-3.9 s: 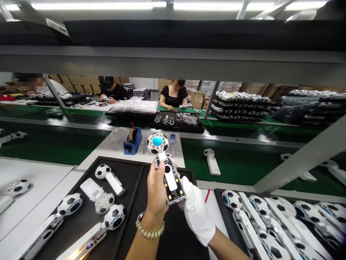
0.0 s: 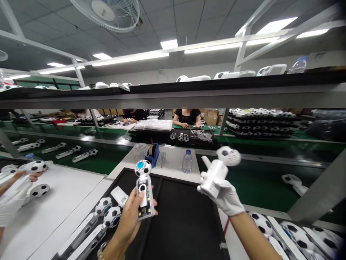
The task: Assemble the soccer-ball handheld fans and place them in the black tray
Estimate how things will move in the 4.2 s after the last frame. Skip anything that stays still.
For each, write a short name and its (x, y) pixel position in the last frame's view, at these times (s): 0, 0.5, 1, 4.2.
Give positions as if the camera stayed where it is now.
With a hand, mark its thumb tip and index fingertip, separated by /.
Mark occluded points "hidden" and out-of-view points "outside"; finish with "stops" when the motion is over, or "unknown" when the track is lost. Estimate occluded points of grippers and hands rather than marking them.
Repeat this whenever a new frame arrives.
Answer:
soccer-ball handheld fan: (144, 190) (202, 170) (211, 189) (245, 170)
soccer-ball handheld fan: (218, 172) (261, 201) (234, 193) (260, 170)
left hand: (145, 189)/(150, 184) (200, 173)/(195, 168) (209, 183)/(208, 184) unknown
right hand: (215, 180)/(205, 161) (253, 191)/(230, 180) (229, 177)/(219, 178) (190, 204)/(185, 197)

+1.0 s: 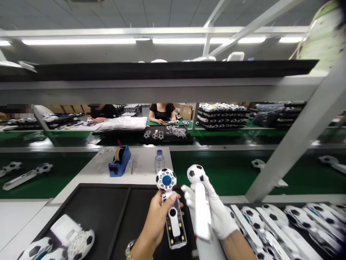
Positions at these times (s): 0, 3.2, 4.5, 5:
soccer-ball handheld fan: (172, 209) (209, 176) stops
soccer-ball handheld fan: (201, 201) (218, 175) stops
soccer-ball handheld fan: (54, 256) hidden (170, 205) (157, 199)
soccer-ball handheld fan: (34, 252) hidden (191, 210) (185, 191)
right hand: (196, 180)/(187, 181) (154, 226)/(151, 213) (190, 187)/(186, 199) (188, 181)/(185, 183)

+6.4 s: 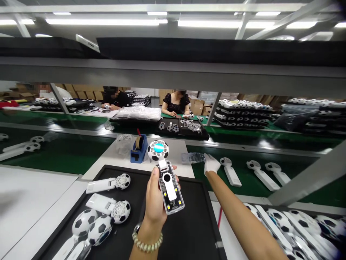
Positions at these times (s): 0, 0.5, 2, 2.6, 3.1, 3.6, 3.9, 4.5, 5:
soccer-ball handheld fan: (166, 178) (157, 177) (171, 185) (187, 192) (216, 171) (239, 174) (257, 177) stops
soccer-ball handheld fan: (109, 184) (109, 184) (109, 184) (109, 184) (109, 184) (110, 183) (126, 174) (202, 183) (194, 192)
soccer-ball handheld fan: hidden hidden (131, 193) (131, 193) (131, 193) (132, 190) (142, 180) (247, 183) (228, 194)
left hand: (158, 168)/(171, 165) (147, 169)/(156, 162) (157, 167)/(168, 163) (184, 184)/(184, 179) (189, 185)/(178, 168) (121, 199)/(120, 189) (134, 188)/(131, 182) (206, 179)/(207, 170) (193, 177)/(196, 174)

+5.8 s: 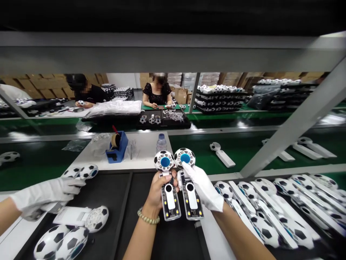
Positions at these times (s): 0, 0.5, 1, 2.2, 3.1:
soccer-ball handheld fan: (168, 186) (159, 185) (157, 180) (186, 155) (198, 154)
soccer-ball handheld fan: (189, 184) (186, 179) (186, 153) (218, 159) (218, 159)
soccer-ball handheld fan: (84, 176) (84, 176) (84, 176) (96, 176) (182, 172)
soccer-ball handheld fan: (68, 178) (68, 178) (68, 178) (78, 182) (150, 175)
left hand: (172, 176)/(174, 176) (172, 188)/(173, 176) (166, 171)/(167, 164) (97, 184)/(91, 183) (151, 171)/(159, 160)
right hand: (182, 166)/(176, 173) (181, 169)/(178, 169) (179, 159)/(181, 154) (175, 157)/(172, 155) (177, 160)/(173, 161)

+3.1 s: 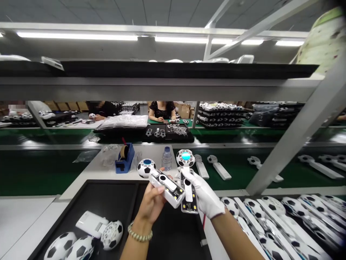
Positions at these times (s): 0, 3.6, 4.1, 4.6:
soccer-ball handheld fan: (101, 229) (90, 241) (123, 241) (194, 188)
soccer-ball handheld fan: (188, 181) (246, 164) stops
soccer-ball handheld fan: (161, 182) (226, 162) stops
right hand: (183, 171)/(179, 172) (113, 247)/(108, 216) (130, 245)/(127, 216) (191, 168)/(185, 172)

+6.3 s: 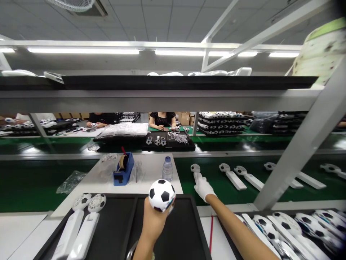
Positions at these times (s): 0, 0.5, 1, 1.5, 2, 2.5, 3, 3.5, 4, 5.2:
soccer-ball handheld fan: (198, 177) (241, 186) stops
soccer-ball handheld fan: (162, 197) (169, 211) (184, 188) (213, 195) stops
soccer-ball handheld fan: (89, 225) (89, 225) (89, 225) (89, 221) (182, 210) (193, 211) (193, 217) (195, 200) (192, 181) hidden
soccer-ball handheld fan: (72, 225) (72, 225) (72, 225) (74, 214) (152, 216) (161, 208) (167, 213) (160, 212) (159, 209) hidden
left hand: (176, 198)/(170, 188) (180, 198)/(174, 188) (116, 197)/(110, 195) (100, 209)/(92, 215) (148, 198)/(165, 200) (162, 190)/(169, 188) (168, 198)/(173, 208) (176, 210)/(176, 203) (159, 190)/(160, 184) unknown
right hand: (192, 180)/(194, 175) (178, 208)/(175, 206) (181, 186)/(181, 182) (183, 192)/(181, 190) (173, 219)/(170, 213) (186, 183)/(175, 192) (185, 186)/(172, 207) (185, 196)/(184, 193) (188, 186)/(189, 180) unknown

